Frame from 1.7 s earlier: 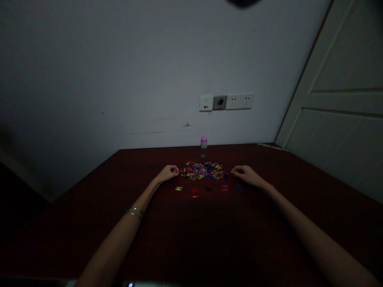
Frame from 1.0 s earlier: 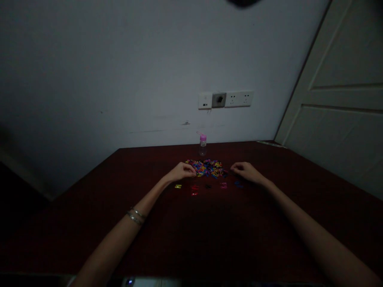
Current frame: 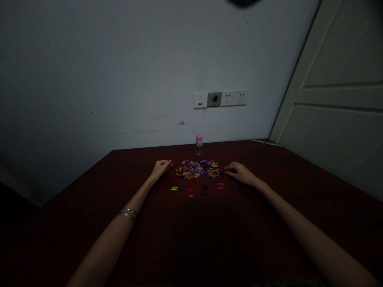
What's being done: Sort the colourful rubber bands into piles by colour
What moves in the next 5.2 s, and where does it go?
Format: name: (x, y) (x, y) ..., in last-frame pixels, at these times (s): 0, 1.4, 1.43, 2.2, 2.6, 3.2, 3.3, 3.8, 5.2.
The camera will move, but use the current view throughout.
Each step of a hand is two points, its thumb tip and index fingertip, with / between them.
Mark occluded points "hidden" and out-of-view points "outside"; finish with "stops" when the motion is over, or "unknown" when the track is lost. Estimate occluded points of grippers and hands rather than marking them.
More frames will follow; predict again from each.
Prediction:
yellow rubber band: hidden hidden hidden hidden (178, 175) (177, 174) (178, 174) (178, 181) (174, 188)
left hand: (172, 161)/(172, 166) (170, 163)/(170, 168) (170, 163)/(170, 168) (176, 174)/(177, 173) (176, 174)/(176, 174) (176, 174)/(177, 174) (175, 173)/(176, 173) (174, 180)/(176, 180) (169, 161)/(171, 162)
right hand: (226, 172)/(224, 171) (226, 183)/(224, 184) (225, 184)/(224, 184) (228, 174)/(226, 175) (229, 174)/(227, 175) (229, 174)/(227, 176) (229, 174)/(227, 176) (229, 174)/(227, 175) (214, 179)/(215, 178)

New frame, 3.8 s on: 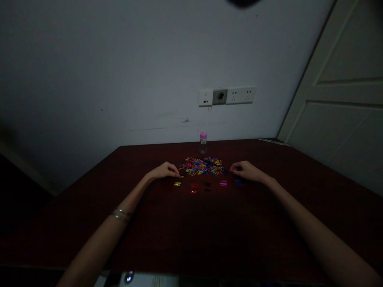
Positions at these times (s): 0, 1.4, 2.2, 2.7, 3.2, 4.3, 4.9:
yellow rubber band: (181, 177) (177, 184) hidden hidden hidden hidden hidden
blue rubber band: hidden hidden (218, 170) (220, 169) (220, 171) (235, 177) hidden
left hand: (178, 176)/(179, 176) (173, 157)/(175, 159) stops
right hand: (233, 172)/(230, 173) (217, 176)/(219, 176) (220, 172)/(219, 173) (222, 169)/(222, 170) (221, 171)/(222, 172) (236, 171)/(235, 171) (222, 175)/(220, 175)

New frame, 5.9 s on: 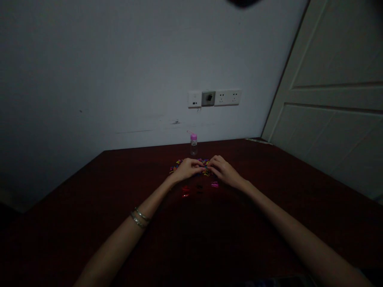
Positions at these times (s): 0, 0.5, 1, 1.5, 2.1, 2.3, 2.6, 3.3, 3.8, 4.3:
blue rubber band: (206, 167) (206, 167) (202, 166) (228, 179) hidden hidden hidden hidden hidden hidden
black rubber band: hidden hidden hidden hidden hidden hidden hidden (216, 170) (213, 163) (204, 169)
left hand: (204, 169)/(205, 168) (204, 169)/(205, 171) (202, 166)/(202, 168) (226, 179)/(225, 180) (190, 154)/(190, 156) (180, 155)/(180, 156) (180, 157)/(181, 158) (182, 158)/(183, 160) (189, 161)/(189, 161) (202, 171)/(203, 171)
right hand: (210, 168)/(207, 169) (209, 169)/(206, 170) (233, 156)/(231, 155) (230, 160)/(227, 159) (220, 171)/(218, 170) (219, 172)/(217, 171) (218, 172)/(218, 172) (218, 171)/(218, 172) (215, 164)/(214, 166) (207, 170)/(206, 172)

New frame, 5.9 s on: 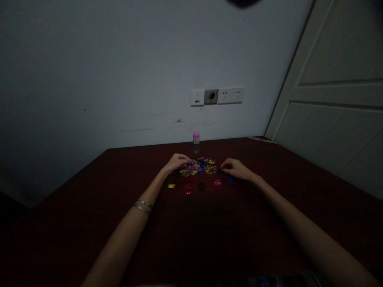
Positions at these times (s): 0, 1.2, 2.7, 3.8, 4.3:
black rubber band: hidden hidden (206, 166) (202, 183) (202, 186)
left hand: (191, 161)/(191, 163) (178, 160)/(179, 164) (203, 169)/(206, 166) (202, 183)/(202, 183) (195, 170)/(194, 172)
right hand: (224, 169)/(221, 169) (222, 171)/(219, 172) (211, 169)/(209, 170) (219, 165)/(217, 165) (224, 168)/(221, 167)

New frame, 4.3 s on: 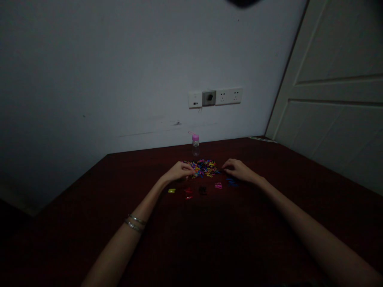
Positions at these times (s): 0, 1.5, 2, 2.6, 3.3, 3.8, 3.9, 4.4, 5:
black rubber band: hidden hidden (212, 165) (208, 170) (207, 178) (205, 189) (205, 190) (204, 191) hidden
left hand: (195, 173)/(194, 175) (168, 160)/(169, 165) (203, 173)/(204, 170) (206, 173)/(205, 175) (195, 168)/(193, 165) (176, 161)/(176, 163) (176, 165)/(176, 166) (175, 174)/(175, 175) (177, 181)/(177, 181)
right hand: (225, 170)/(222, 169) (222, 169)/(221, 171) (214, 166)/(213, 167) (211, 170)/(210, 171) (210, 179)/(209, 181) (209, 191)/(208, 192) (209, 190)/(208, 190) (221, 170)/(219, 171) (226, 168)/(223, 168)

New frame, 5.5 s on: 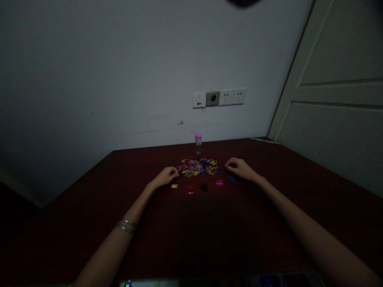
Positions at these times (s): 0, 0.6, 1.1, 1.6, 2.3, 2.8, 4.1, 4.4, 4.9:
black rubber band: (179, 175) (205, 185) (205, 187) hidden hidden hidden hidden hidden hidden
blue rubber band: hidden hidden hidden (219, 171) (224, 165) (231, 175) (231, 178) stops
yellow rubber band: hidden hidden hidden hidden hidden hidden (177, 172) (175, 170) (173, 165)
left hand: (178, 175)/(178, 177) (203, 183)/(203, 185) (200, 178)/(200, 177) (164, 163)/(164, 163) (163, 165)/(164, 165) (164, 165)/(164, 166) (174, 172)/(176, 174) (172, 171)/(173, 172) (170, 166)/(172, 167)
right hand: (228, 167)/(226, 168) (228, 167)/(225, 167) (225, 168)/(223, 168) (222, 172)/(220, 173) (227, 165)/(227, 166) (235, 174)/(234, 176) (231, 160)/(229, 162) stops

